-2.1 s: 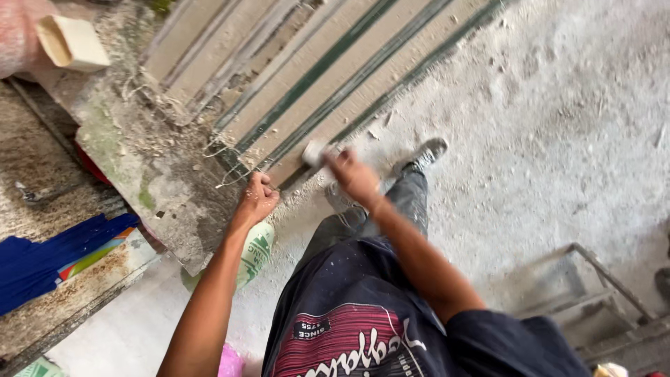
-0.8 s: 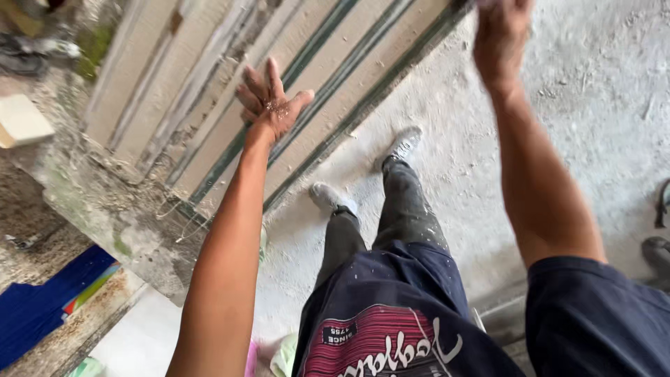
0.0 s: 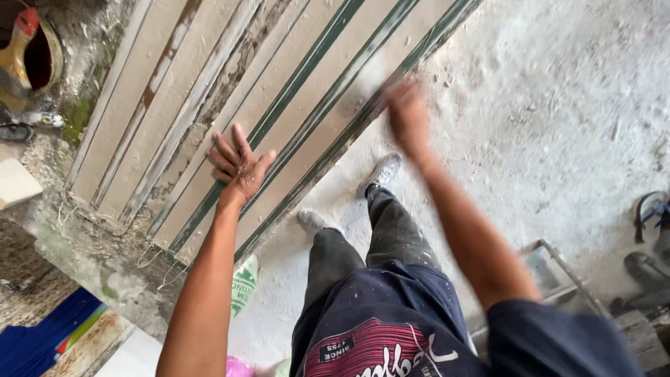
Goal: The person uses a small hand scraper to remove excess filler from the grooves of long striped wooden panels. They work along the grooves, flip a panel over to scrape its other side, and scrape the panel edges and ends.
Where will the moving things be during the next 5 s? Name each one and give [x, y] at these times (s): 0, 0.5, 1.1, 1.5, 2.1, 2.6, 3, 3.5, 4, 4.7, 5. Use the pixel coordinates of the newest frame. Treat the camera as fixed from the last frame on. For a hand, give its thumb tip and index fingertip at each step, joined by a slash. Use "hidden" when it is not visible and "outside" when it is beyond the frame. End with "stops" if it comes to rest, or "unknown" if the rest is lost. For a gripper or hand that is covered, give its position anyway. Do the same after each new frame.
small hand scraper with orange-red handle: [381, 88] [481, 62] [403, 81] [304, 222] [260, 251] [259, 260] [279, 237] [365, 135] outside outside outside
left hand: [276, 153]/[236, 127] [343, 80]/[292, 60] [334, 73]/[292, 56] [320, 88]/[296, 59] [260, 171]/[241, 143] [264, 172]/[242, 139] [266, 172]/[242, 140] [266, 175]/[239, 145] [371, 14]/outside [370, 23]/outside [355, 47]/[305, 25]
right hand: [397, 92]/[389, 81] [512, 4]/[496, 9] [430, 63]/[408, 73] [303, 203]/[301, 209] [261, 255]/[267, 250] [264, 260]/[264, 256] [280, 223]/[292, 208] [350, 134]/[354, 120] [447, 18]/outside outside outside

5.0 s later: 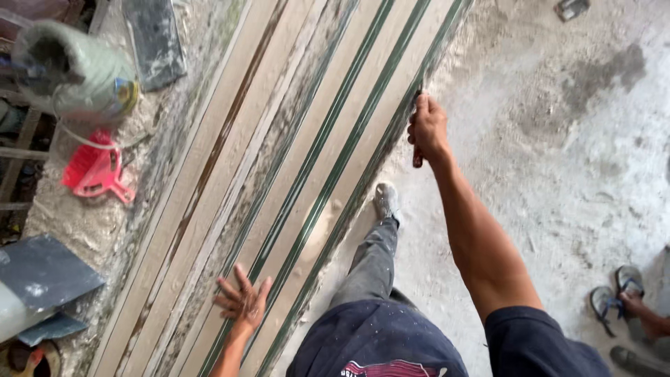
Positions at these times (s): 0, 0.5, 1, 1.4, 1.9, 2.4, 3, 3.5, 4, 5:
small hand scraper with orange-red handle: [419, 120] [424, 82] [437, 42] [442, 37] outside outside outside outside outside outside
left hand: [270, 280]/[235, 269] [342, 235]/[318, 210] [366, 223]/[349, 209] [412, 38]/[365, 39] [416, 57]/[367, 63] [426, 44]/[373, 64] outside/[375, 45] outside/[376, 37] outside/[375, 23] outside/[381, 48]
right hand: [419, 90]/[408, 102] [433, 77]/[415, 85] [459, 32]/[455, 58] [460, 34]/[436, 34] outside outside outside outside outside outside

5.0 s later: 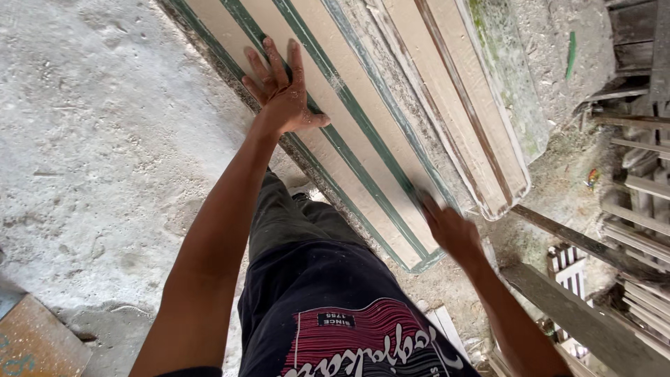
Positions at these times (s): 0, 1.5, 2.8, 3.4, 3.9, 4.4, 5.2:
small hand scraper with orange-red handle: [427, 204] outside [263, 39] [447, 238] [425, 167] [413, 146] [470, 281]
left hand: [330, 120]/[289, 45] [292, 56]/outside [236, 7]/outside [351, 114]/[320, 51] [343, 118]/[319, 43] [341, 119]/[318, 40] [340, 118]/[313, 39]
right hand: [426, 214]/[422, 190] outside [265, 56]/[249, 22] [446, 246]/[456, 233] [423, 187]/[430, 167] [410, 156]/[405, 148] [459, 261]/[451, 260]

